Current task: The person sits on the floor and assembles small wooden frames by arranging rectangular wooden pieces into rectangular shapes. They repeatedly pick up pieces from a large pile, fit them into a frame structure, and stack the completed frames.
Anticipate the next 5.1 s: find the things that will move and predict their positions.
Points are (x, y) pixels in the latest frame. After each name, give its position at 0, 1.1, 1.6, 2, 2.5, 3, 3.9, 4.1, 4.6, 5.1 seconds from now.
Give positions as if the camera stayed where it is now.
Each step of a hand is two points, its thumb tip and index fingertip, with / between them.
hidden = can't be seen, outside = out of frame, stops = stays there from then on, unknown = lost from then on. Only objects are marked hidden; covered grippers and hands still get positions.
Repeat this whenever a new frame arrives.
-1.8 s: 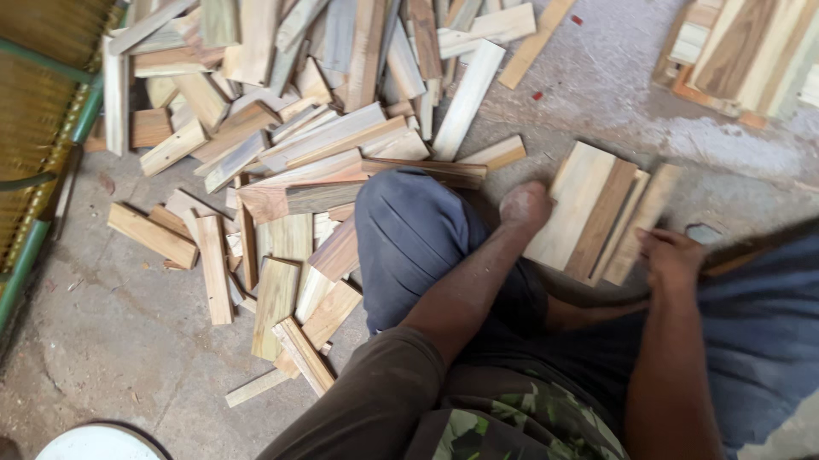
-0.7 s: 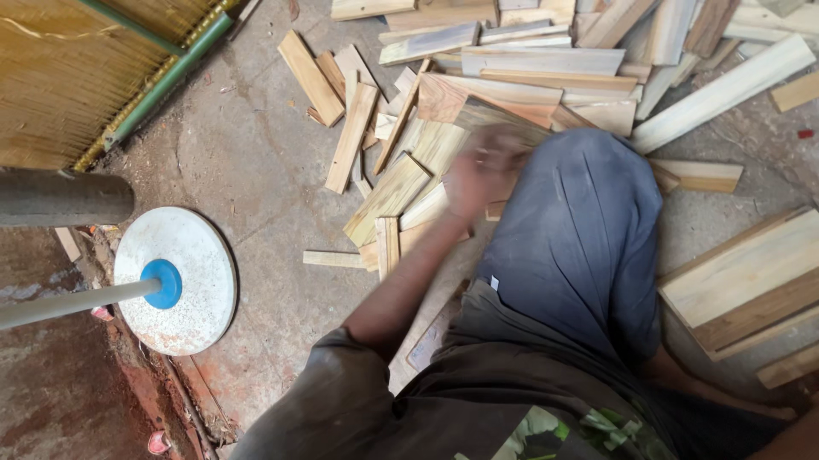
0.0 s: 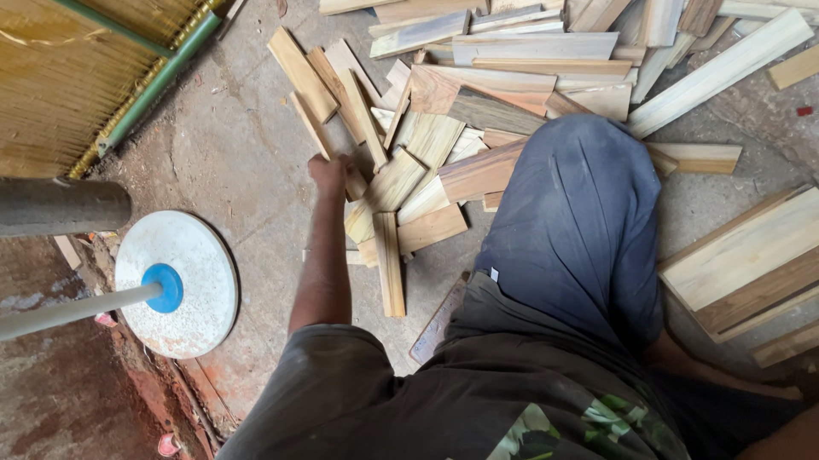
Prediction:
wide pale plank: (746, 249) (746, 249) (765, 259) (768, 260) (765, 258) (734, 242) (767, 258) (766, 259) (763, 259) (758, 255)
dark brown plank: (761, 291) (761, 291) (761, 291) (785, 292) (785, 291) (801, 295) (800, 308) (800, 307) (800, 308) (794, 303)
narrow pale slat: (326, 144) outside outside outside outside (803, 283) (811, 292) (814, 293) (812, 295) (807, 290)
left hand: (347, 157)/(341, 160) outside/(803, 197) (762, 255)/(751, 243) (763, 257)/(752, 243) (760, 254)/(747, 241) (729, 231)/(720, 215) (769, 261)/(755, 240) (768, 260)/(754, 240) (763, 262)/(747, 239) (758, 258)/(739, 238)
right hand: (774, 303)/(772, 308) outside outside outside outside (794, 288)/(796, 296) (817, 322)/outside (818, 322)/(817, 341) (817, 322)/(817, 347) (807, 316)/(814, 341)

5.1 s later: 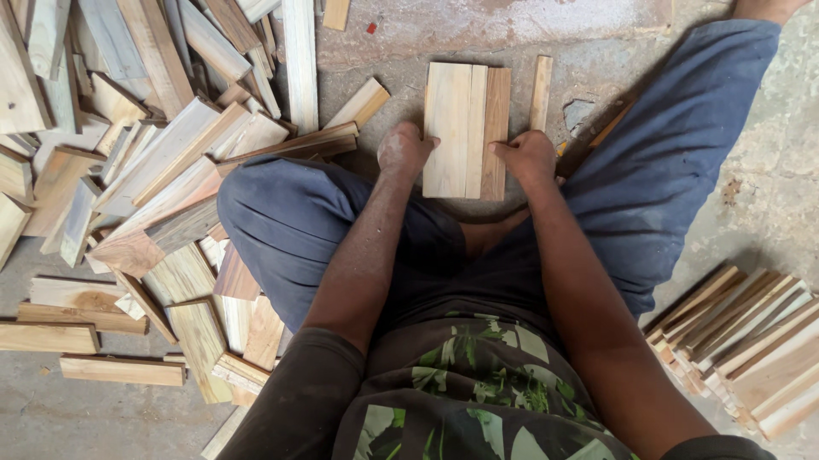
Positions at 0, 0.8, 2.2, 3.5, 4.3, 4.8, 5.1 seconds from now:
wide pale plank: (447, 130) (442, 131) (448, 136) (447, 136) (456, 141) stops
dark brown plank: (495, 133) (475, 126) (498, 138) (477, 135) (536, 109) outside outside
narrow pale slat: (476, 132) hidden (478, 138) hidden (505, 135) outside outside
right hand: (492, 146)/(511, 154) (465, 144)/(490, 125) (500, 142)/(515, 150) (477, 142)/(494, 137) (516, 112)/(526, 109) outside outside

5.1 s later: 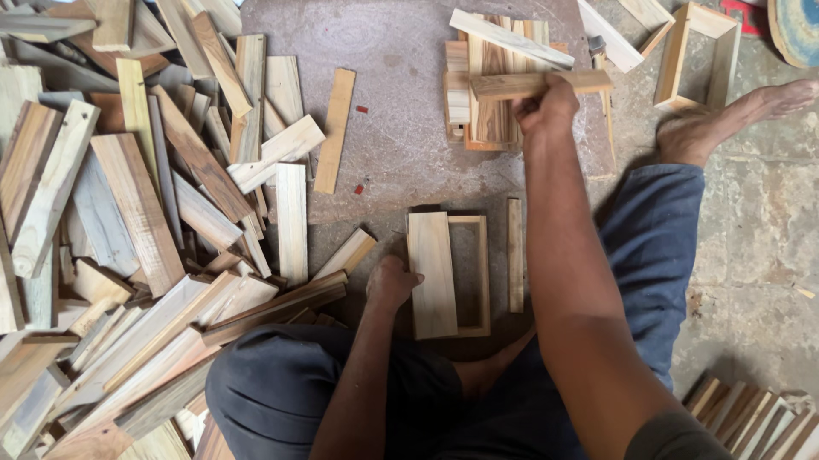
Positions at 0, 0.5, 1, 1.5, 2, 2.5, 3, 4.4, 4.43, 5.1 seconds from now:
wide pale plank: (431, 275) (431, 270) (435, 270) (433, 270) (438, 250) (448, 200) (508, 25) (511, 41) (509, 41) (421, 106)
dark brown plank: (540, 84) (508, 74) (511, 79) stops
narrow pale slat: (512, 38) (512, 38) (509, 52) (507, 58) stops
left hand: (421, 278)/(401, 266) (421, 277)/(402, 267) (424, 277)/(404, 268) (425, 276)/(404, 269) (431, 251)/(425, 248) (460, 258)/(468, 234) (473, 283)/(479, 237) (471, 300)/(478, 258) (469, 303)/(477, 261) (417, 313)/(415, 287)
right hand: (549, 75)/(542, 73) (541, 56)/(537, 62) (503, 52)/(499, 34) (479, 88)/(483, 51) (460, 172)/(485, 144) (462, 252)/(478, 163) (525, 64)/(539, 15) (521, 47)/(518, 16) (522, 51)/(518, 18) (507, 309)/(510, 286)

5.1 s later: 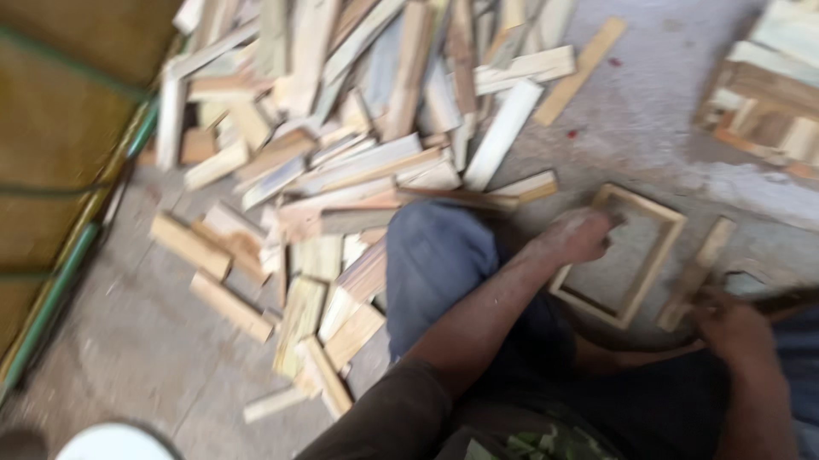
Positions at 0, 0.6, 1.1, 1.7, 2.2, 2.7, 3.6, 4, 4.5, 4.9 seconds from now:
grey-brown plank: (354, 221) (368, 193) (364, 172) (611, 220) (619, 234) (660, 235) (611, 232) (616, 238) (610, 244) (612, 237)
yellow and white striped plank: (526, 189) (526, 189) (526, 189) (526, 189) (526, 189) (526, 189) (526, 189) (526, 189) (526, 164) (607, 111)
long thin reddish-tan slat: (457, 197) (457, 197) (457, 197) (457, 197) (457, 197) (457, 197) (457, 197) (457, 197) (485, 172) (534, 156)
left hand: (602, 244)/(615, 222) (404, 200)/(412, 172) (360, 185)/(356, 186) (620, 226)/(626, 218) (599, 208)/(600, 208) (630, 214)/(626, 217) (604, 227)/(599, 223) stops
right hand: (687, 308)/(704, 292) (693, 315)/(710, 297) (708, 315)/(724, 294) (634, 248)/(627, 231) (635, 252)/(629, 245) (655, 258)/(632, 245) (617, 252)/(609, 255) (594, 202)/(611, 175) (558, 172)/(563, 156) (596, 135)/(633, 129)

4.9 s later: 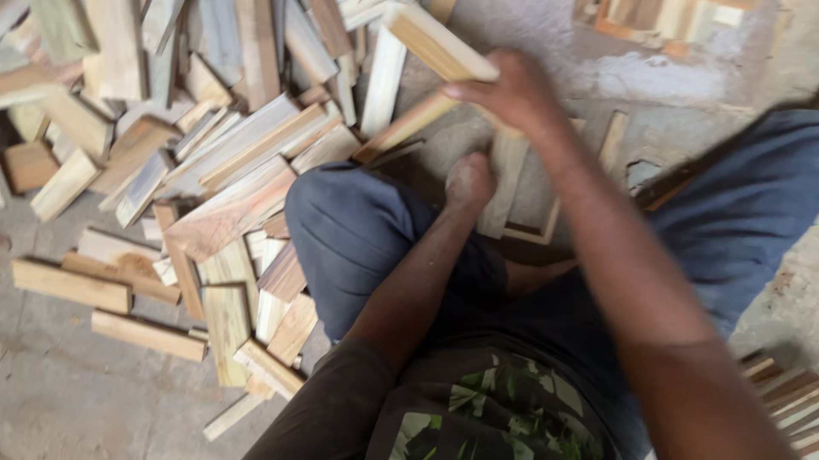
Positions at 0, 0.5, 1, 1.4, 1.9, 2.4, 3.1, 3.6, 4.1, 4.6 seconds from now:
yellow and white striped plank: (454, 61) (566, 147) (530, 180) stops
long white plank: (385, 77) (385, 77) (385, 77) (385, 77) (385, 77) (376, 75) (518, 91) (561, 182) stops
long thin reddish-tan slat: (404, 126) (415, 111) stops
left hand: (496, 173)/(487, 172) (493, 175)/(485, 168) (500, 175)/(488, 171) (501, 173)/(488, 171) (500, 172)/(488, 172) (384, 72)/(387, 71) (489, 104)/(482, 98) (493, 167)/(485, 165) stops
right hand: (444, 97)/(477, 79) (557, 179)/(559, 170) (536, 199)/(535, 195) (535, 197)/(533, 194) (539, 200)/(537, 195) (631, 191)/(639, 184) (595, 179)/(590, 164) (569, 184)/(570, 176) (566, 190)/(569, 190) (560, 193)/(566, 196)

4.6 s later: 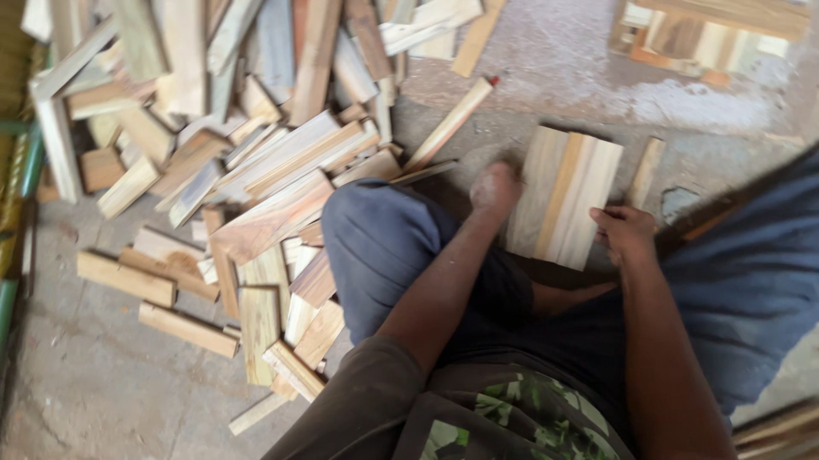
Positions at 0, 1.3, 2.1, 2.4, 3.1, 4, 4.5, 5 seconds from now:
grey-brown plank: (535, 192) (537, 200) (541, 185) (543, 185) (545, 184) (522, 174) (527, 174) (540, 184)
yellow and white striped plank: (564, 198) (572, 195) (569, 191) (573, 190) (574, 191) (549, 176) (560, 179) (571, 190)
long white plank: (591, 204) (516, 119) stops
tan plank with pale edge: (316, 60) (399, 36) (594, 195) (600, 196) (601, 197) (586, 179) (595, 185) (595, 193)
rectangular wooden frame: (563, 197) (563, 197) (563, 197) (563, 197) (572, 191) (562, 179) (568, 181) (573, 193)
left hand: (522, 185)/(511, 180) (387, 61)/(376, 68) (530, 191)/(520, 186) (533, 192)/(520, 187) (534, 189)/(519, 186) (514, 180)/(508, 180) (518, 182)/(510, 182) (529, 189)/(515, 184)
right hand: (593, 212)/(600, 216) (544, 214)/(538, 201) (601, 208)/(604, 207) (602, 208)/(606, 210) (599, 209)/(604, 211) (601, 205)/(596, 192) (593, 202)/(602, 213) (601, 205)/(601, 205)

